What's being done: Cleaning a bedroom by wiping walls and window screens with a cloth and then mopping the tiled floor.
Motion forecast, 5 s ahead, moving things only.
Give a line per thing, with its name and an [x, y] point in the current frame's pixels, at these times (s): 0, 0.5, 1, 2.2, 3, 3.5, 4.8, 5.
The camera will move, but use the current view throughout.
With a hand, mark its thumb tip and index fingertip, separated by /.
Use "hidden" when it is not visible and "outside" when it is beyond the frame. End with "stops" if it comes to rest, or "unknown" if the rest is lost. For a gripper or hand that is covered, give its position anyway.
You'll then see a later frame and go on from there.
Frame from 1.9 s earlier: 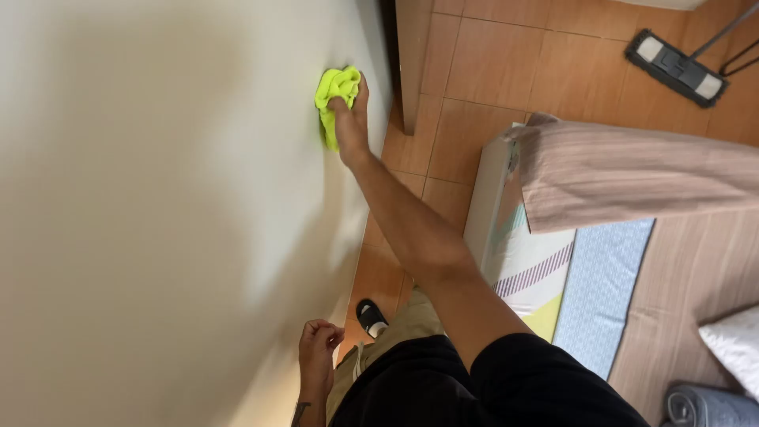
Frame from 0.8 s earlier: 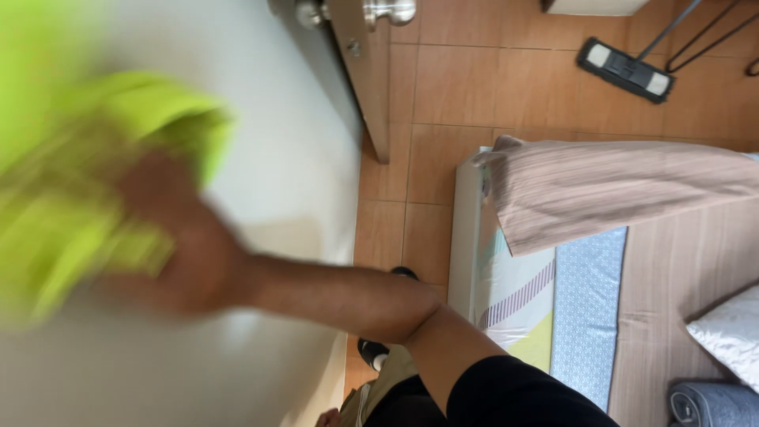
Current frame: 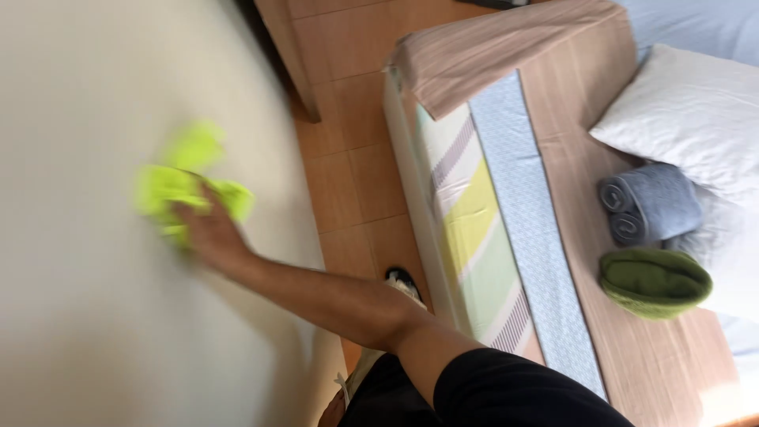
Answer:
neon yellow-green cloth: [187, 184] [243, 259] [366, 352] outside outside outside outside outside
right hand: [178, 216]/[195, 192] [234, 286]/[231, 257] [360, 373]/[357, 346] outside outside outside outside outside

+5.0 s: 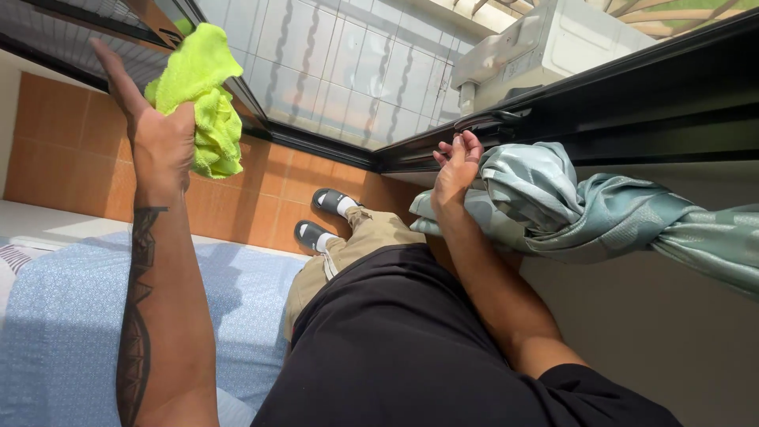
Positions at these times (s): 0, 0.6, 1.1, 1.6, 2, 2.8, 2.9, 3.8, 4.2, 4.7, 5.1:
neon yellow-green cloth: [202, 101] [259, 167] [272, 184] [313, 178] [357, 170] [240, 109] [219, 89] [291, 87] [349, 127] [445, 167] [402, 151]
black-framed sliding glass door: [385, 71] [369, 63] [375, 57] [379, 51] [406, 46] [390, 42] [393, 35] outside outside stops
black mesh sliding screen door: [101, 36] [101, 36] [101, 36] [101, 36] [101, 36] [101, 36] [101, 36] outside outside outside outside
left hand: [193, 112]/[103, 53] [250, 161]/[201, 128] [260, 182]/[222, 156] [307, 178]/[273, 148] [352, 170]/[323, 136] [236, 119]/[169, 78] [214, 89]/[131, 39] [275, 85]/[210, 22] [345, 125]/[300, 65] [440, 183]/[428, 108] [379, 149]/[361, 95]
right hand: [456, 137]/[460, 131] [501, 129]/[487, 124] [502, 135]/[486, 131] [510, 138]/[493, 132] [515, 134]/[495, 126] [486, 134]/[479, 128] [475, 140]/[476, 122] [377, 127]/[387, 89] [396, 136]/[378, 130] [388, 167]/[374, 154] [409, 162]/[406, 148]

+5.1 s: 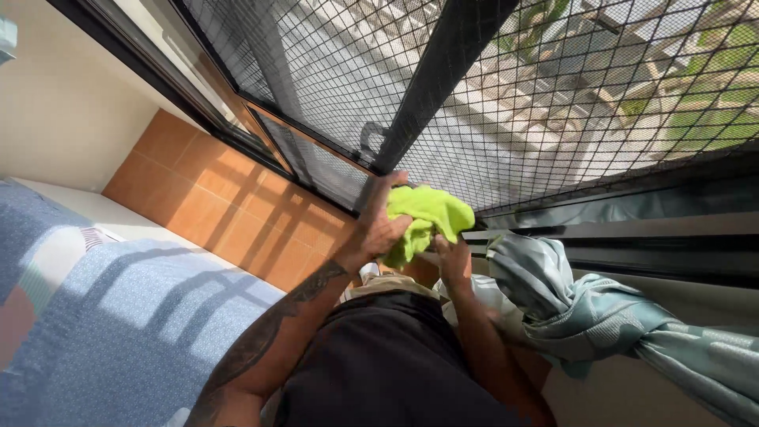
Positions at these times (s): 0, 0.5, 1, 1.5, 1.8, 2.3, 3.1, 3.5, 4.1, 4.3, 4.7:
neon yellow-green cloth: [425, 221] [222, 69] [263, 101] [293, 197] [312, 282] [242, 290] [237, 187] [249, 234] [287, 310] [306, 373] outside
black mesh sliding screen door: [463, 101] [479, 104] [497, 133] [449, 112] [449, 112] [449, 112] [449, 112] hidden hidden hidden hidden
left hand: [406, 215]/[401, 170] [201, 39]/outside [242, 86]/[201, 22] [276, 197]/[254, 171] [300, 273]/[293, 252] [211, 314]/[216, 297] [262, 326]/[269, 324] [410, 340]/[412, 335] [469, 401]/[463, 398] [497, 393]/[495, 391] [539, 376]/[533, 370]
right hand: [434, 237]/[434, 226] [424, 229]/[429, 220] [447, 235]/[451, 231] [397, 240]/[394, 232] [300, 269]/[301, 237] [236, 288]/[222, 277] [222, 192]/[214, 193] [237, 241]/[228, 251] [292, 321]/[294, 322] [305, 385]/[310, 386] outside

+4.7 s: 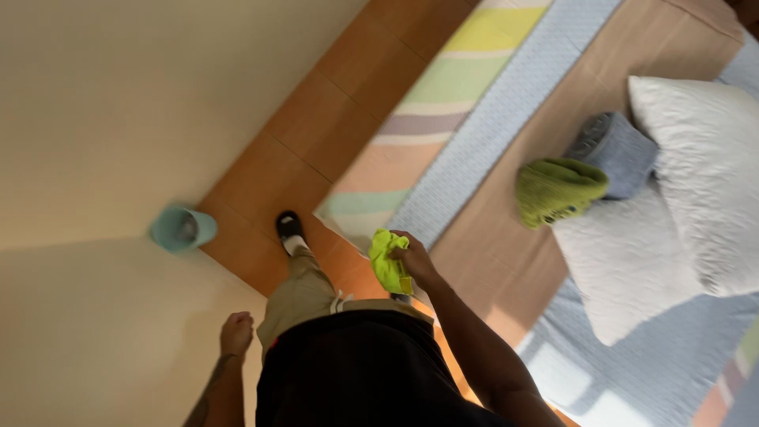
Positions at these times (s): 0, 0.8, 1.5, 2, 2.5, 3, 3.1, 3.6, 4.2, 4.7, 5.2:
neon yellow-green cloth: [389, 261] outside outside outside outside outside outside outside outside outside outside
left hand: [246, 315]/[248, 313] [151, 8]/[159, 12] outside outside outside outside outside outside outside outside outside
right hand: [391, 254]/[387, 235] outside outside outside outside outside outside outside outside outside outside

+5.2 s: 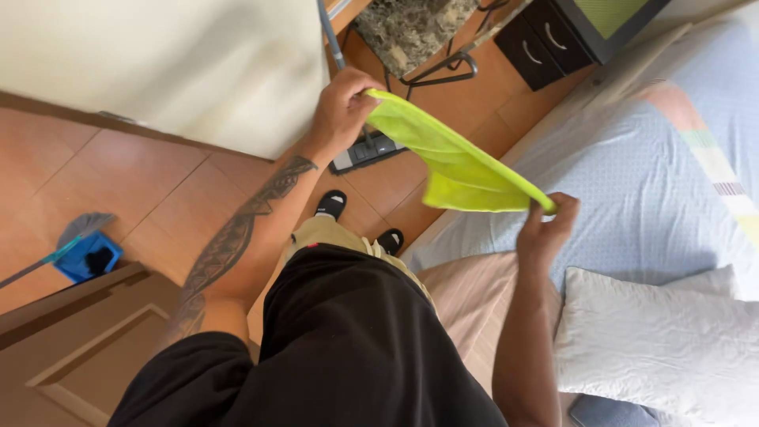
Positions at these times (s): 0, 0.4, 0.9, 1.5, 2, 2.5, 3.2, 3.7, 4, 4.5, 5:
neon yellow-green cloth: [457, 160] [408, 168] [473, 159] [428, 192] [425, 180] [449, 130] [509, 38] [546, 20] [536, 23] outside outside
left hand: [380, 105]/[381, 101] [348, 117]/[351, 115] [374, 90]/[400, 93] [377, 165]/[382, 144] [373, 153]/[390, 127] [363, 85]/[364, 82] outside [493, 3]/[491, 5] outside outside outside
right hand: [524, 199]/[531, 205] [482, 211]/[490, 220] [583, 231]/[549, 197] [511, 236]/[507, 227] [525, 230]/[525, 208] [567, 168]/[563, 166] [656, 28]/[650, 27] outside outside outside outside

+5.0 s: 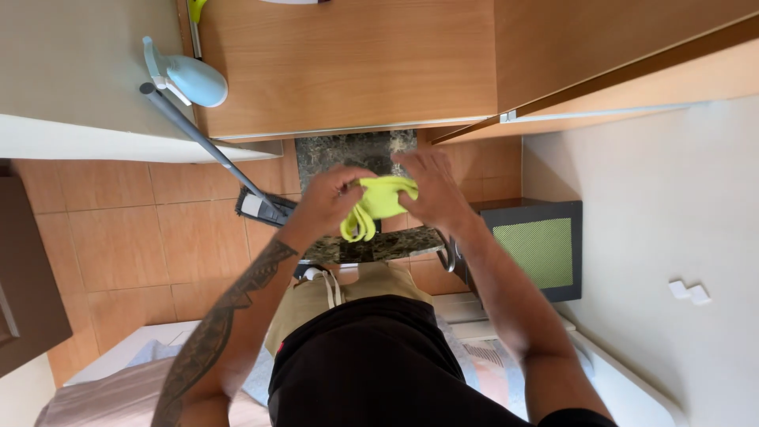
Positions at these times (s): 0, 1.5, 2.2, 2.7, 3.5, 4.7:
neon yellow-green cloth: [377, 204] [372, 83] stops
grey flat mop: [273, 210] [275, 218] [274, 237] [273, 253] [94, 164] [61, 171]
left hand: [359, 186]/[369, 175] [211, 125]/[208, 142] [272, 278]/[264, 276] [341, 320]/[343, 315] [177, 375]/[160, 370] [83, 400]/[69, 391]
right hand: [401, 182]/[400, 153] [392, 162]/[395, 147] [216, 306]/[218, 295] [321, 352]/[328, 357] [97, 259]/[103, 270] [38, 276]/[37, 289]

